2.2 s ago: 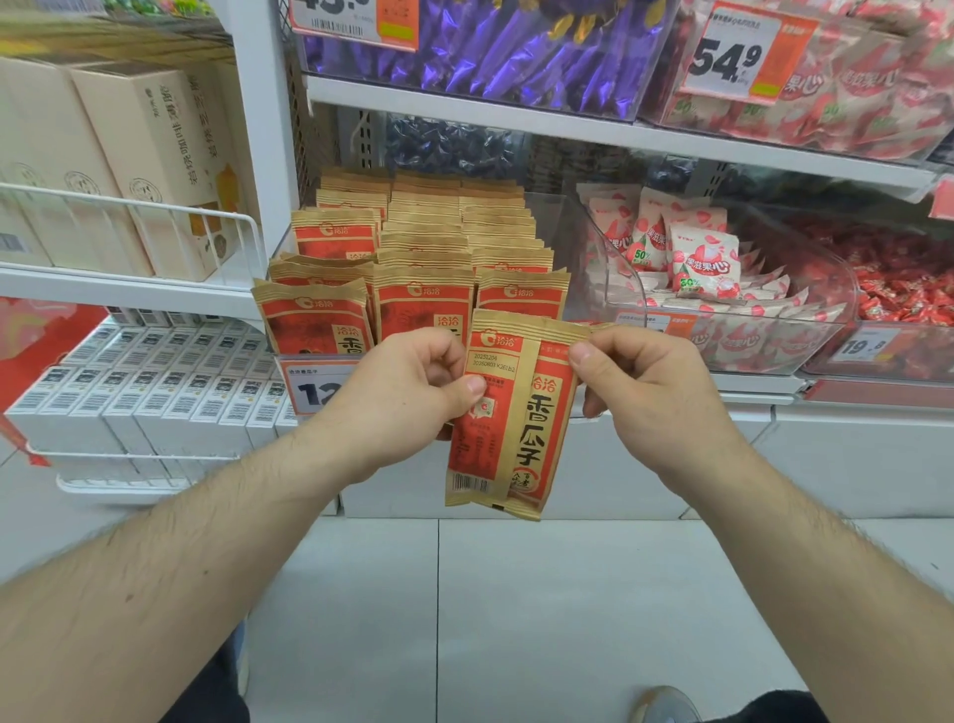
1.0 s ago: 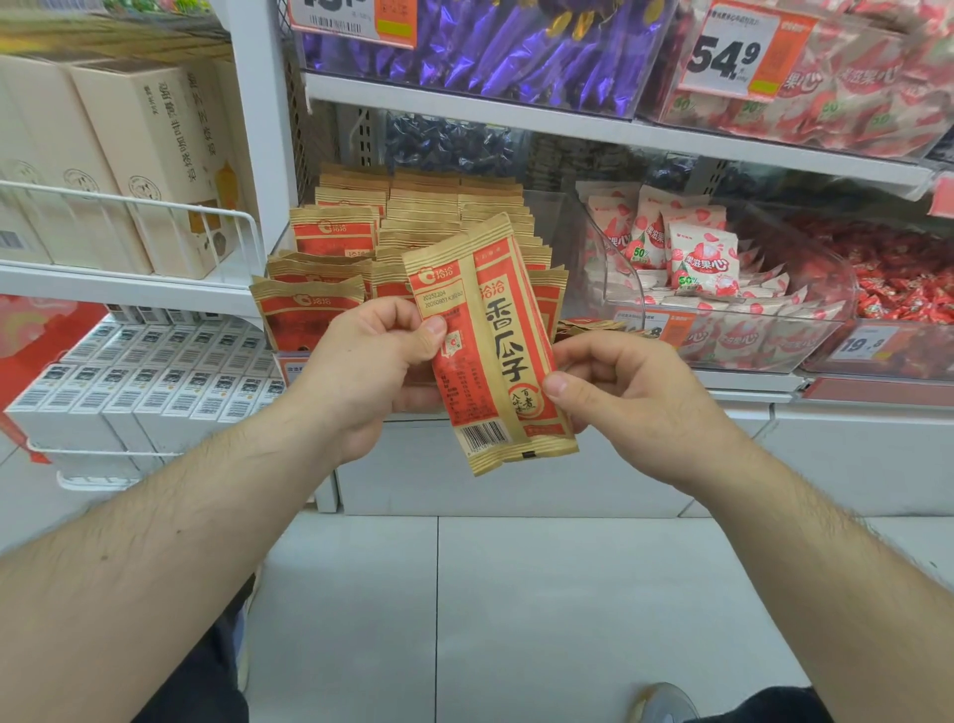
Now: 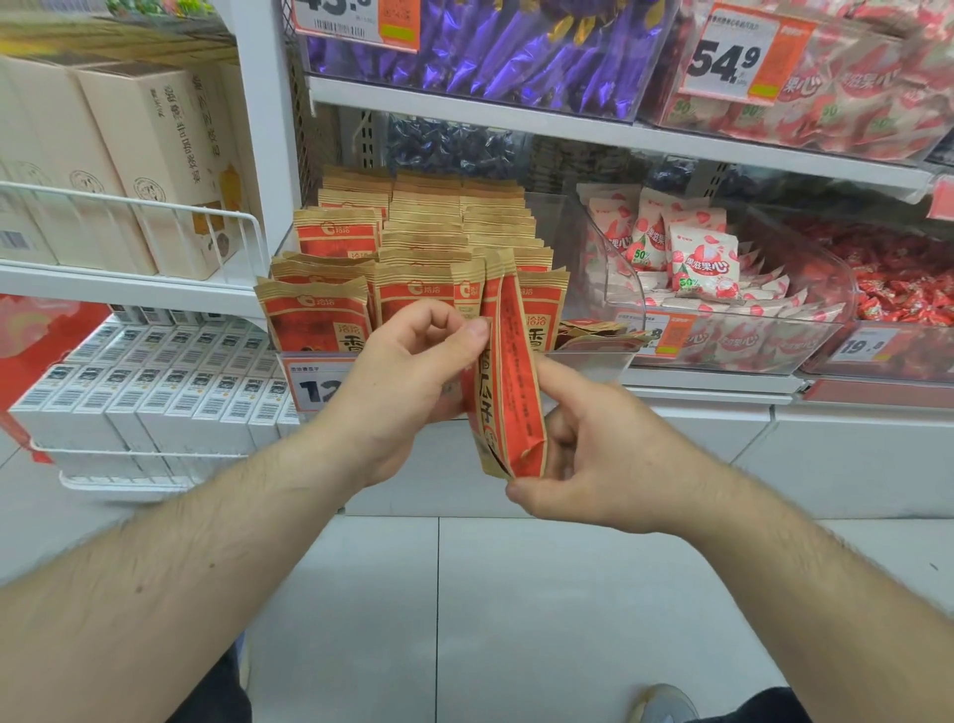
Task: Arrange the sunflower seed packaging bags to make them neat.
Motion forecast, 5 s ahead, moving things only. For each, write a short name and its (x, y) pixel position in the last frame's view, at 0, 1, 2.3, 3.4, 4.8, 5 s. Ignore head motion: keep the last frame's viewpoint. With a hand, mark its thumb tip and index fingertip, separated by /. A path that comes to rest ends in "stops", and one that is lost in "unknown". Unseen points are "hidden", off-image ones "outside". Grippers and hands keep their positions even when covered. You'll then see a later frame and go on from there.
stack of red and gold sunflower seed bags: (504, 368) (519, 420) (500, 385) (564, 427) (562, 471) (566, 469)
left hand: (494, 326)/(473, 341) (526, 382)/(520, 390) (494, 322)/(479, 332) (528, 360)/(536, 377) (500, 472)/(514, 482) (504, 472)/(519, 484)
right hand: (508, 483)/(466, 352) (550, 356)/(529, 422) (523, 507)/(492, 345) (578, 541)/(557, 366) (623, 477)/(591, 430) (629, 463)/(593, 428)

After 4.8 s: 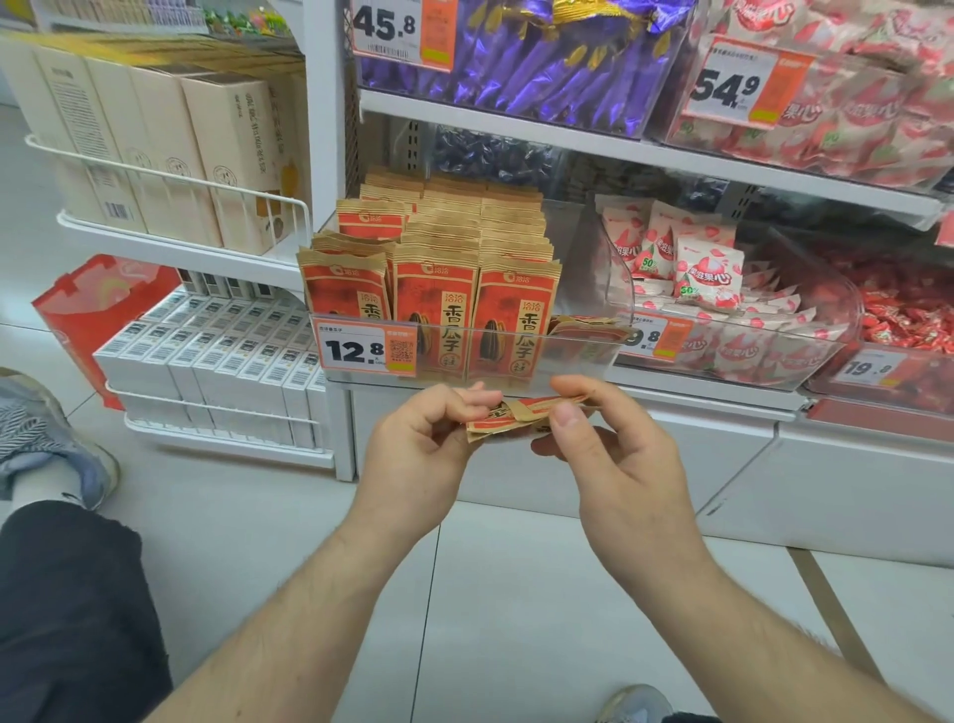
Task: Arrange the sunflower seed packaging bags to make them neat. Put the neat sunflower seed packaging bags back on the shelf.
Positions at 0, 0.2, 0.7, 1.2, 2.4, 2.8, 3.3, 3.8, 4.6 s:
stack of red and gold sunflower seed bags: (522, 417) (527, 418) (524, 425) (494, 215) (370, 234) stops
stack of red and gold sunflower seed bags: hidden hidden hidden hidden hidden hidden (365, 233) (436, 116) (480, 412)
left hand: (478, 424)/(484, 426) (482, 425)/(488, 429) (478, 418)/(491, 409) (348, 261)/(303, 204) (366, 278)/(358, 246) (367, 276)/(359, 247) (361, 271)/(354, 243) (355, 273)/(359, 252) (424, 365)/(416, 347)
right hand: (556, 411)/(546, 383) (568, 407)/(550, 383) (562, 406)/(542, 406) (570, 220)/(551, 210) (364, 219)/(369, 219) (370, 225)/(382, 222) (381, 218)/(391, 234) (523, 53)/(510, 39) (535, 306)/(514, 316)

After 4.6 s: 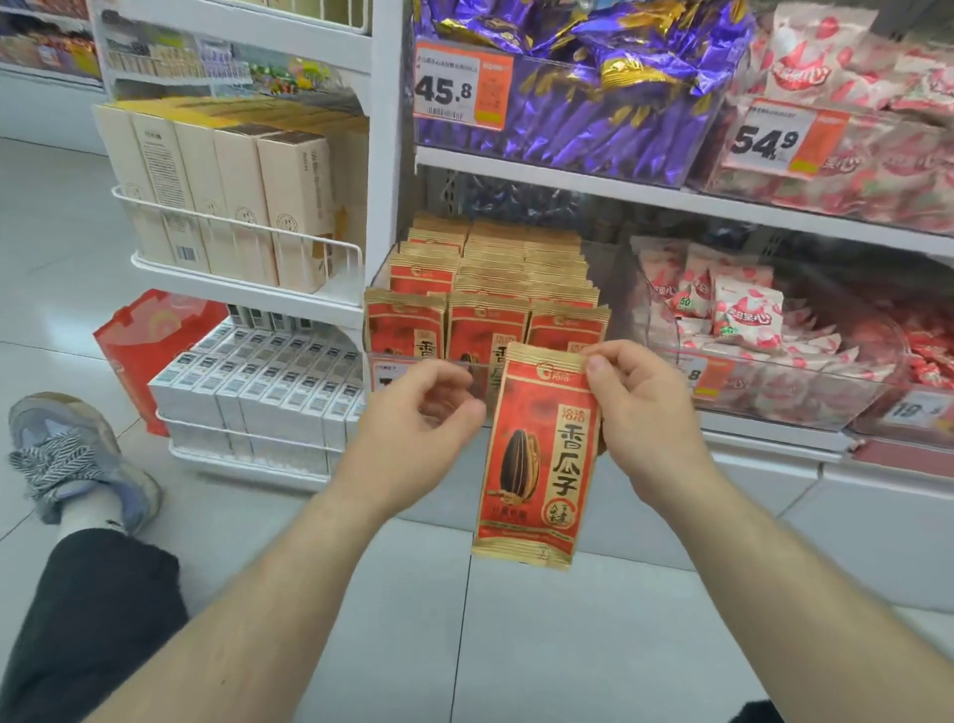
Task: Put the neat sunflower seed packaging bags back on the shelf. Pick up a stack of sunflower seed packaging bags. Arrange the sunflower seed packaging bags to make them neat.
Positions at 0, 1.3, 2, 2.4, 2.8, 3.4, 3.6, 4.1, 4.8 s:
stack of red and gold sunflower seed bags: (538, 455) (552, 459) (537, 442) (513, 425) (510, 439) (528, 528) (522, 535) (524, 537) (504, 498)
left hand: (486, 409)/(479, 391) (527, 508)/(530, 469) (518, 482)/(524, 450) (502, 462)/(510, 441) (498, 459)/(487, 446) (547, 532)/(517, 506) (541, 496)/(525, 494) (524, 466)/(525, 475) (500, 433)/(503, 434)
right hand: (591, 353)/(573, 362) (596, 402)/(575, 419) (575, 430)/(553, 419) (547, 476)/(542, 444) (508, 528)/(517, 445) (533, 456)/(538, 483) (532, 457)/(532, 490) (524, 467)/(538, 490) (511, 581)/(521, 503)

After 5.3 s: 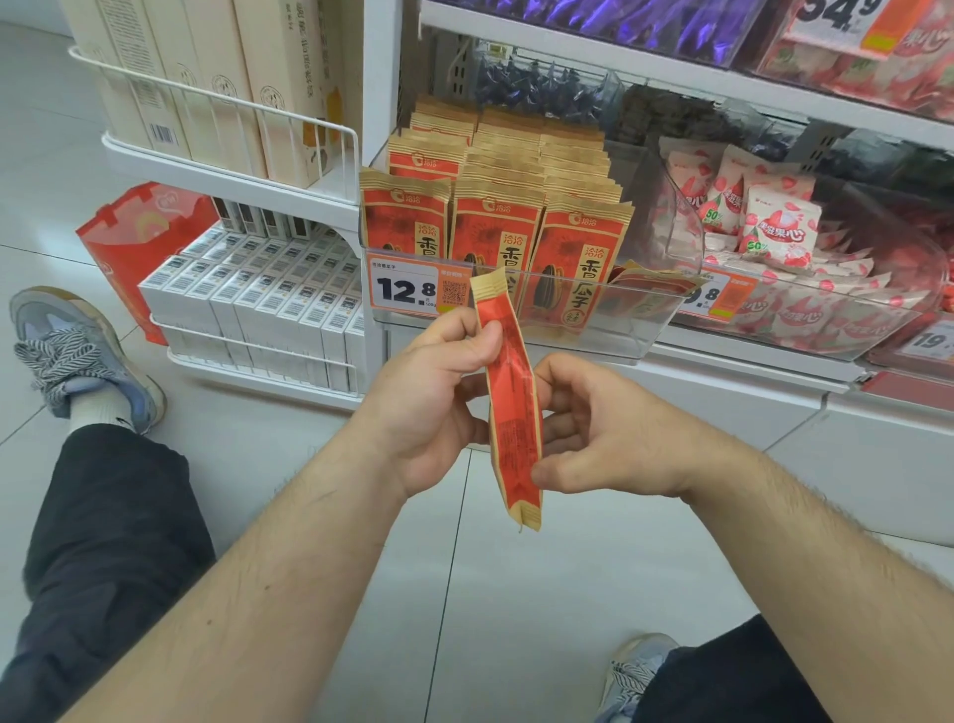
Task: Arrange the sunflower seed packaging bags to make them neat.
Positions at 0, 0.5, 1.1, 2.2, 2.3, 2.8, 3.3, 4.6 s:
stack of red and gold sunflower seed bags: (510, 400) (504, 397) (510, 352) (529, 421) (529, 421) (522, 406) (511, 386) (496, 393)
left hand: (506, 330)/(505, 334) (503, 328)/(507, 324) (470, 299)/(477, 324) (494, 382)/(483, 389) (493, 378)/(484, 389) (479, 357)/(475, 371) (460, 342)/(464, 355) (499, 332)/(472, 356)
right hand: (530, 482)/(533, 418) (527, 475)/(544, 415) (497, 437)/(554, 375) (576, 331)/(556, 359) (573, 331)/(552, 360) (559, 348)/(547, 375) (548, 365)/(537, 388) (498, 480)/(472, 372)

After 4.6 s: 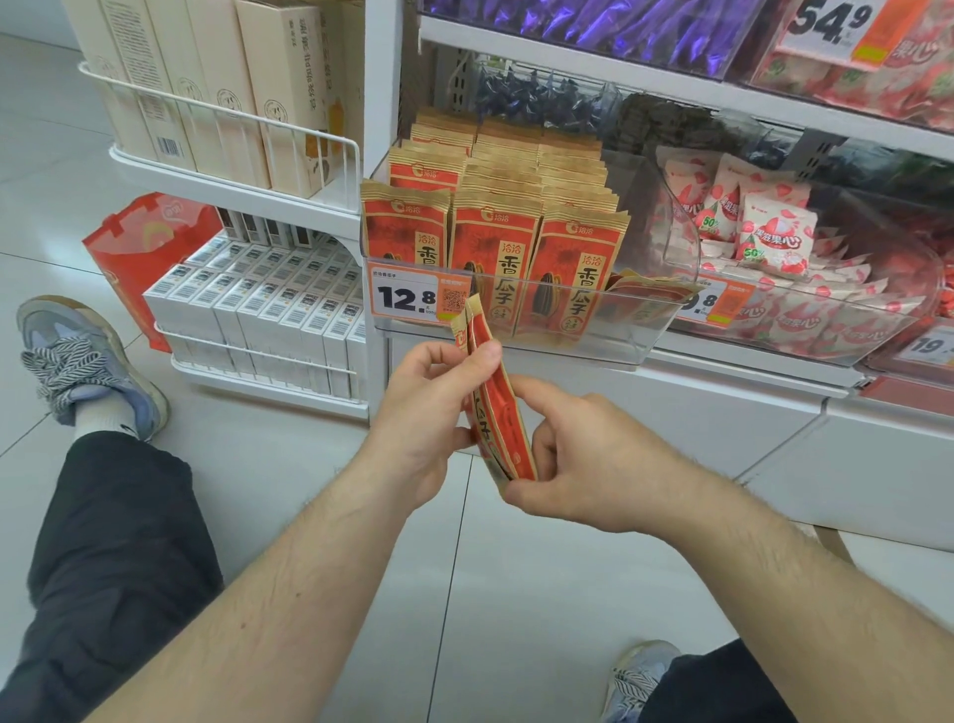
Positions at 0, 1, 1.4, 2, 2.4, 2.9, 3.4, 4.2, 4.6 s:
stack of red and gold sunflower seed bags: (495, 400) (526, 452) (520, 445) (511, 426) (491, 406) (487, 399) (496, 365) (510, 392) (556, 133)
left hand: (498, 339)/(471, 362) (544, 402)/(525, 401) (524, 386)/(505, 395) (521, 367)/(496, 375) (484, 342)/(477, 347) (469, 334)/(466, 338) (462, 332)/(453, 338) (478, 360)/(479, 343) (386, 222)/(371, 184)
right hand: (497, 485)/(471, 379) (540, 389)/(526, 390) (529, 417)/(520, 391) (513, 496)/(495, 376) (524, 508)/(488, 360) (504, 499)/(491, 344) (470, 462)/(523, 307) (535, 374)/(528, 363) (593, 141)/(586, 126)

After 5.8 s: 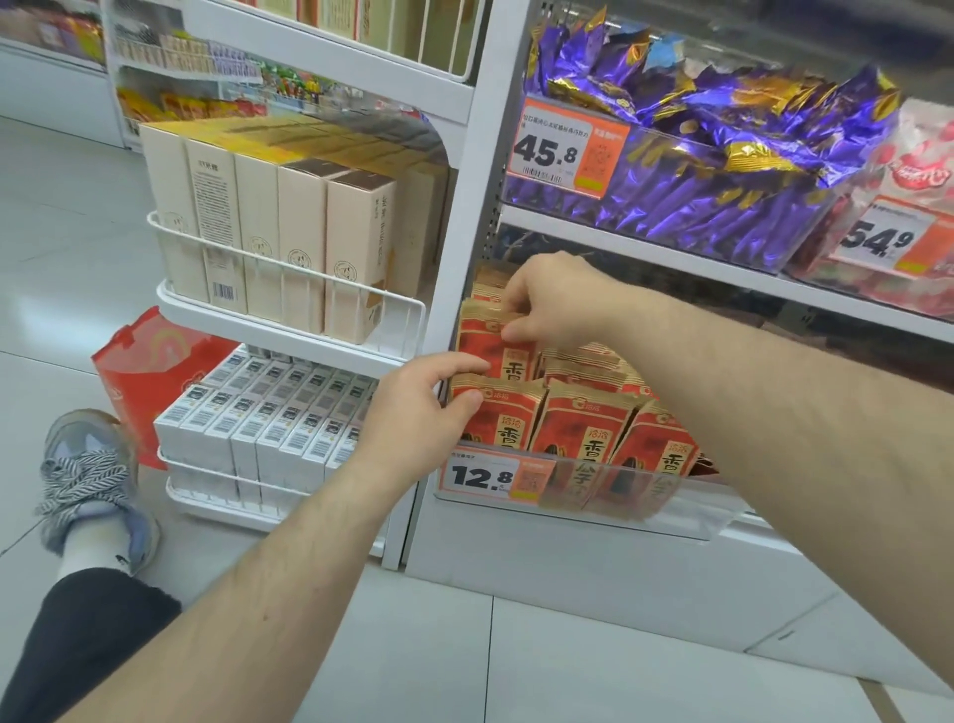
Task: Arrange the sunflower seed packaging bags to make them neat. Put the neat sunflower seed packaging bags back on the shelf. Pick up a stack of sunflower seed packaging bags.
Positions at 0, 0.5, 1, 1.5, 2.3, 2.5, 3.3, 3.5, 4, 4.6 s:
stack of red and gold sunflower seed bags: hidden (501, 369) (518, 334) (615, 382) (689, 630) (687, 636) (665, 620) (654, 603) (639, 585) (646, 599)
left hand: (479, 385)/(492, 359) (483, 396)/(487, 365) (473, 393)/(485, 379) (474, 393)/(483, 349) (651, 652)/(676, 634) (646, 660)/(668, 639) (622, 643)/(628, 610) (616, 630)/(630, 606) (600, 610)/(616, 591) (621, 593)/(603, 577)
right hand: (499, 334)/(511, 334) (501, 342)/(520, 323) (556, 273)/(550, 294) (709, 276)/(693, 299) (736, 512)/(712, 540) (736, 528)/(711, 567) (718, 585)/(694, 619) (705, 603)/(682, 635) (694, 632)/(661, 601) outside/(639, 565)

